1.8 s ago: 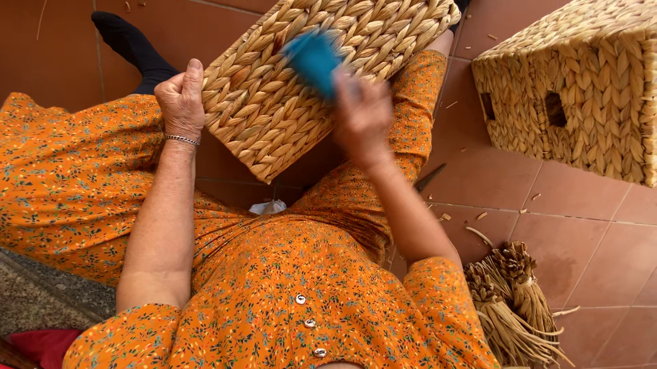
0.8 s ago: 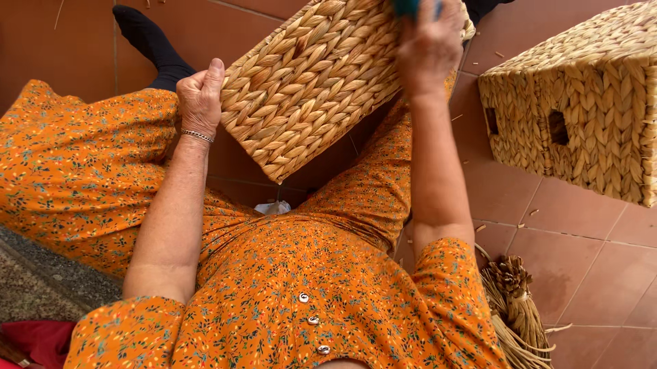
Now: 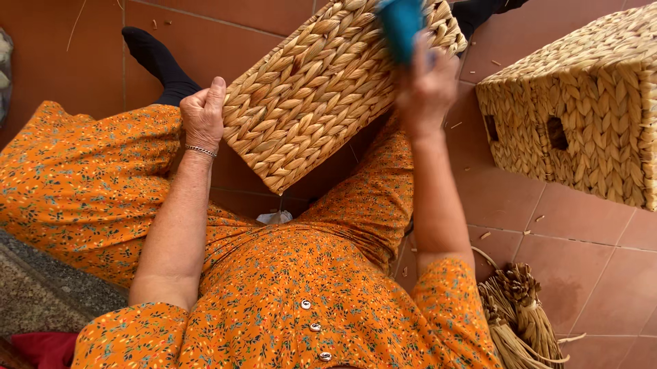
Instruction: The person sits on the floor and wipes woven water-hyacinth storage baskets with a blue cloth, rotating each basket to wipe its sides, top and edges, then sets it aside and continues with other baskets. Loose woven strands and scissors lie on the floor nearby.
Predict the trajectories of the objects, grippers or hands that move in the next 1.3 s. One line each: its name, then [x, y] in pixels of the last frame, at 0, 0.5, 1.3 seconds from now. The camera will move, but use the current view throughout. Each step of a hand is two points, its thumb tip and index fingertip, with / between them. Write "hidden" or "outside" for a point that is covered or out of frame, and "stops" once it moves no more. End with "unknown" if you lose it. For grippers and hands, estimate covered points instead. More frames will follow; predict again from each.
blue cloth: [401, 28] [260, 169] [304, 147]
woven water-hyacinth basket: [337, 84] [333, 82] [308, 87]
left hand: [218, 80]/[219, 112] [214, 84]/[213, 113] [205, 73]/[197, 100]
right hand: [410, 65]/[424, 34] [299, 179]/[287, 160] [315, 169]/[329, 143]

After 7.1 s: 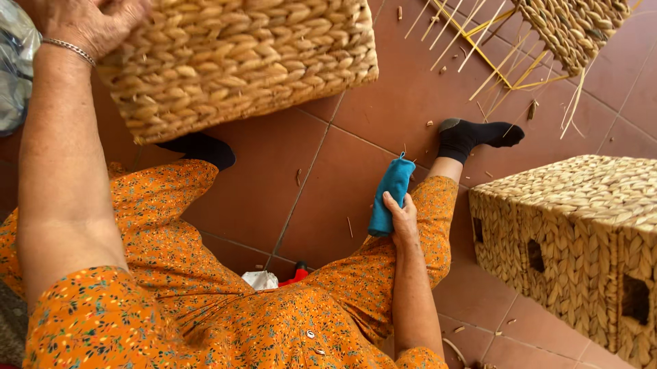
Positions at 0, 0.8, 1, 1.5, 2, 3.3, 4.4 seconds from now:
blue cloth: [391, 195] [461, 199] [431, 167] [301, 219] [345, 163] [442, 134] [390, 152]
woven water-hyacinth basket: hidden [346, 176] [348, 188] [358, 185] [357, 181] [341, 182] [350, 182]
right hand: [386, 194]/[388, 190] [445, 217]/[475, 206] [418, 189]/[457, 179] [334, 236]/[325, 223] [366, 195]/[363, 176] [443, 134]/[455, 118] [399, 176]/[409, 160]

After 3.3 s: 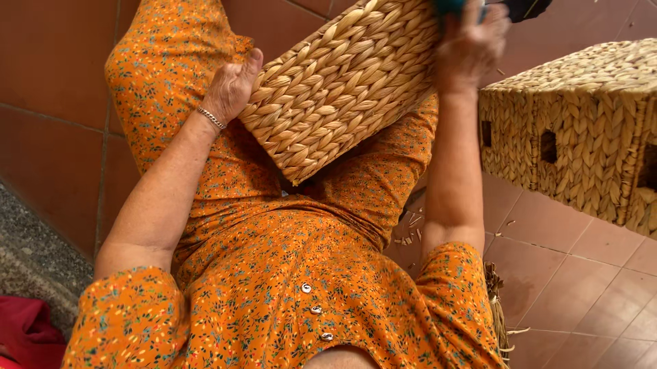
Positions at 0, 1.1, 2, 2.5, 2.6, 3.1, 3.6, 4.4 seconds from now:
blue cloth: [455, 8] [395, 36] [360, 26] [404, 25] [471, 19] [255, 149] [462, 21] [460, 30]
woven water-hyacinth basket: [339, 87] [349, 86] [350, 82] [353, 80] [347, 82] [358, 77] [342, 85] [340, 86]
left hand: [254, 53]/[242, 94] [260, 59]/[257, 86] [248, 49]/[240, 89] [252, 52]/[242, 90] [248, 48]/[239, 90] [242, 46]/[248, 78] [259, 60]/[255, 89] [261, 58]/[255, 84]
right hand: [455, 10]/outside [405, 67]/[418, 42] [379, 69]/[381, 35] [425, 58]/[431, 31] [463, 23]/outside [295, 161]/[277, 139] [455, 25]/outside [447, 28]/[476, 1]

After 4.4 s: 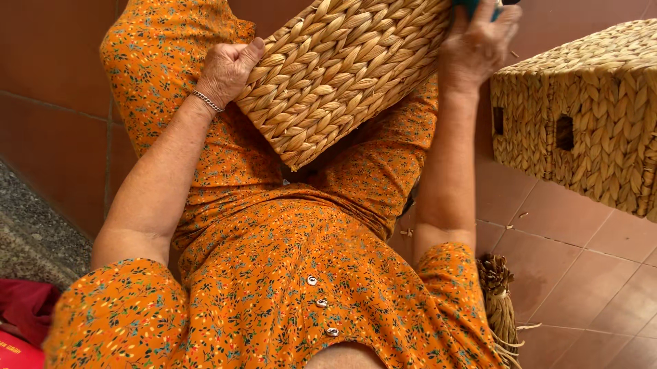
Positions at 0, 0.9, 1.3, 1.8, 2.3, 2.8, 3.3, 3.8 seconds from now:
blue cloth: [472, 8] [319, 117] [258, 160] [304, 128] [349, 96] [532, 76] [466, 89] [408, 127]
woven water-hyacinth basket: [344, 72] [337, 77] [352, 69] [334, 81] [337, 75] [370, 82] [464, 5] [454, 53]
left hand: [262, 43]/[257, 71] [252, 39]/[240, 76] [251, 42]/[247, 72] [246, 45]/[252, 50] outside outside [342, 9]/[343, 23] [389, 72]/[373, 84]
right hand: [457, 7]/outside [448, 31]/outside [289, 174]/[269, 151] [480, 13]/[492, 12] [370, 128]/[372, 106] [525, 84]/[532, 70] [450, 124]/[491, 98] [404, 164]/[440, 147]

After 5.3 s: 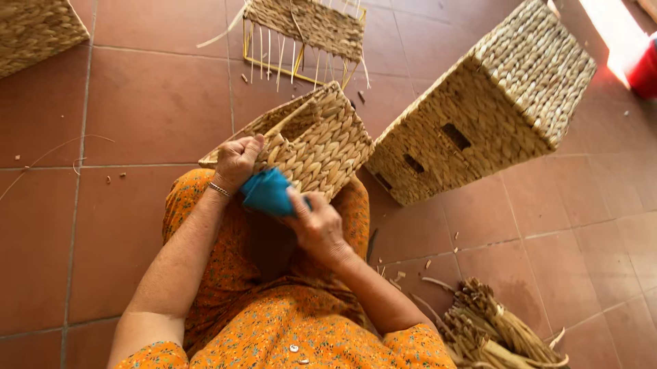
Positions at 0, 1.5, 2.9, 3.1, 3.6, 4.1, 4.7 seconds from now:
blue cloth: [269, 193] [262, 144] [300, 104] [337, 95] [287, 113] [229, 175] [262, 141]
woven water-hyacinth basket: [303, 149] [288, 150] [278, 154] [279, 158] [265, 157] [263, 148] [258, 148]
left hand: [260, 136]/[259, 154] [227, 125]/[229, 133] [224, 131]/[227, 142] [225, 137]/[227, 147] [212, 136]/[214, 149] [200, 125]/[201, 136] [196, 125]/[197, 137]
right hand: [292, 216]/[294, 190] [295, 164]/[288, 143] [307, 129]/[320, 104] [332, 121]/[354, 100] [304, 141]/[309, 119] [253, 196]/[249, 170] [278, 169]/[280, 147]

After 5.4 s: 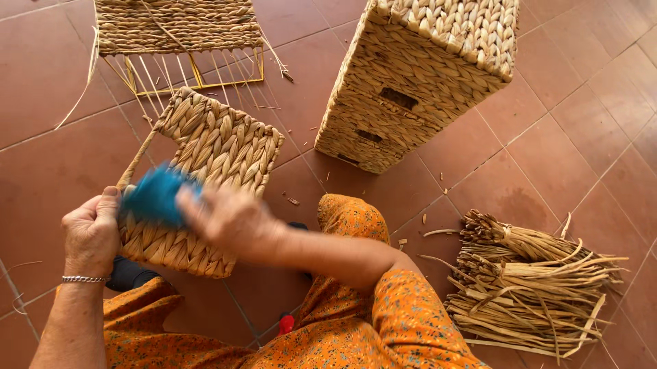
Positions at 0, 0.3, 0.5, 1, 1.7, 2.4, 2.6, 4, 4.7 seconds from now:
blue cloth: [161, 196] [163, 167] [231, 87] [158, 193] [143, 213] [145, 225] [221, 96] [191, 126] [219, 141]
woven water-hyacinth basket: [202, 182] [204, 183] [210, 185] [202, 179] [200, 179] [206, 176] [205, 181] [203, 176] [147, 215]
left hand: [113, 193]/[126, 195] [118, 195]/[133, 202] [133, 193]/[147, 201] [114, 187]/[129, 192] [114, 187]/[126, 196] [113, 185]/[130, 197] [128, 183]/[144, 193] [126, 174]/[143, 191] [97, 163]/[96, 162]
right hand: [205, 213]/[188, 190] [208, 182]/[189, 155] [243, 114]/[250, 80] [214, 203]/[186, 180] [193, 218]/[168, 197] [198, 231]/[171, 212] [241, 121]/[246, 86] [221, 147]/[208, 111] [225, 146]/[224, 147]

